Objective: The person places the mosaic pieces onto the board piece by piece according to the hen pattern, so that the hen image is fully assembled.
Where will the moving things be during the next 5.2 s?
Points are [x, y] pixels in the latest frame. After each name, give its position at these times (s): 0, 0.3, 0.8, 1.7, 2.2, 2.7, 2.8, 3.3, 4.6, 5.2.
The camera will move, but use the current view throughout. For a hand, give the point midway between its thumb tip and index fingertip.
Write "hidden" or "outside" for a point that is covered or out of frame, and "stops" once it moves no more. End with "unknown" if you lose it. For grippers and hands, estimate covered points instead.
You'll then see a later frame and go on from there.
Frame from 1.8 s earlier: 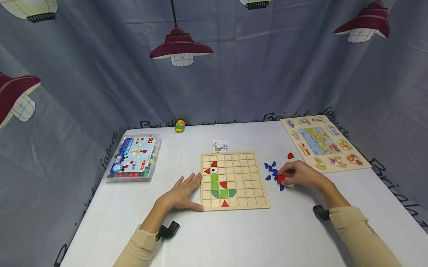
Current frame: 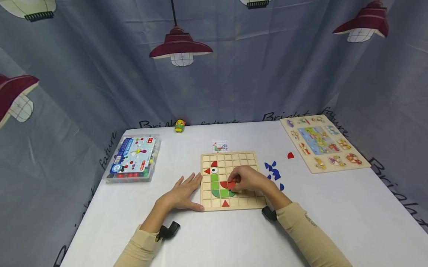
right hand: [235, 188] [235, 186] [235, 186] [236, 183] [253, 173] [285, 157] [288, 156] [292, 156] stops

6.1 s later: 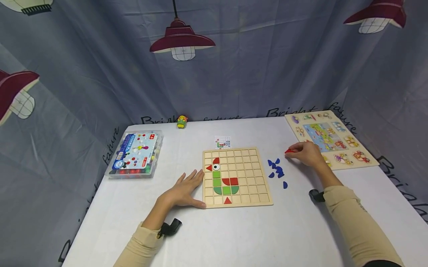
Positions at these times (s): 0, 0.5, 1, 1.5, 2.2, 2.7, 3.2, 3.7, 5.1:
red quarter-circle mosaic piece: [290, 151] [276, 155] [261, 167] [250, 179] [244, 181] stops
right hand: [293, 153] [279, 156] [263, 169] [252, 182] [246, 183] [244, 184] [245, 181] [250, 173] [276, 171]

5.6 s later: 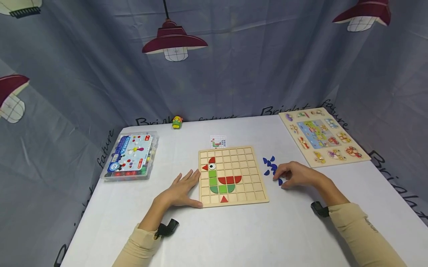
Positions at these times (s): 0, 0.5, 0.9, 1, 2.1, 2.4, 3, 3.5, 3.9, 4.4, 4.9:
blue semicircle mosaic piece: [280, 182] [281, 182] [281, 183] [281, 183] [268, 175] [254, 173] [239, 173] stops
right hand: [283, 185] [285, 185] [285, 186] [285, 186] [271, 178] [259, 176] [243, 177] [240, 176] [240, 176] [238, 176] [245, 174]

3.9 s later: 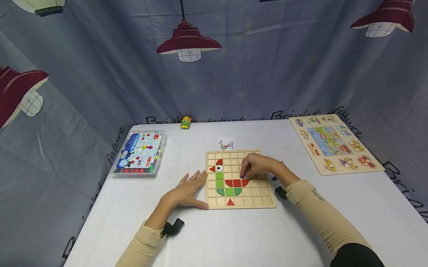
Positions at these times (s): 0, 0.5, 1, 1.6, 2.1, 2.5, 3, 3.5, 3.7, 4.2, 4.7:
blue semicircle mosaic piece: [274, 179] [274, 179] [274, 179] [274, 178] [274, 178] [274, 177] [275, 178] [275, 179] [274, 179] [272, 177] [260, 171]
right hand: [247, 179] [246, 179] [253, 178] [267, 180] [273, 179] [276, 179] [279, 182] [279, 182] [279, 182] [277, 179] [265, 174]

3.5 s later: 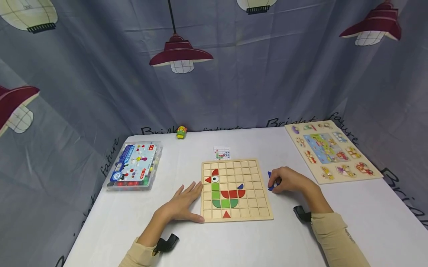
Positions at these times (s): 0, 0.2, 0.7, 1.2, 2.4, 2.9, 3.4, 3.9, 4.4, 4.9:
blue semicircle mosaic piece: [272, 188] [271, 188] [269, 186] [256, 180] [247, 178] stops
right hand: [276, 191] [276, 190] [273, 188] [261, 183] [252, 181] [252, 181] [262, 178] [271, 178] [279, 174] [282, 175]

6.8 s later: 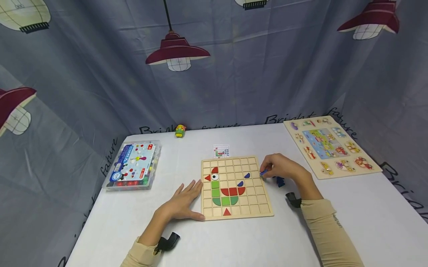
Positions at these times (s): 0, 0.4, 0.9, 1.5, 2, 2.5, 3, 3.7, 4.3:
blue semicircle mosaic piece: [263, 173] [255, 177] [249, 182] stops
right hand: [267, 176] [258, 180] [253, 186] [253, 187] [253, 187] [254, 181] [269, 167] [274, 173] [273, 174]

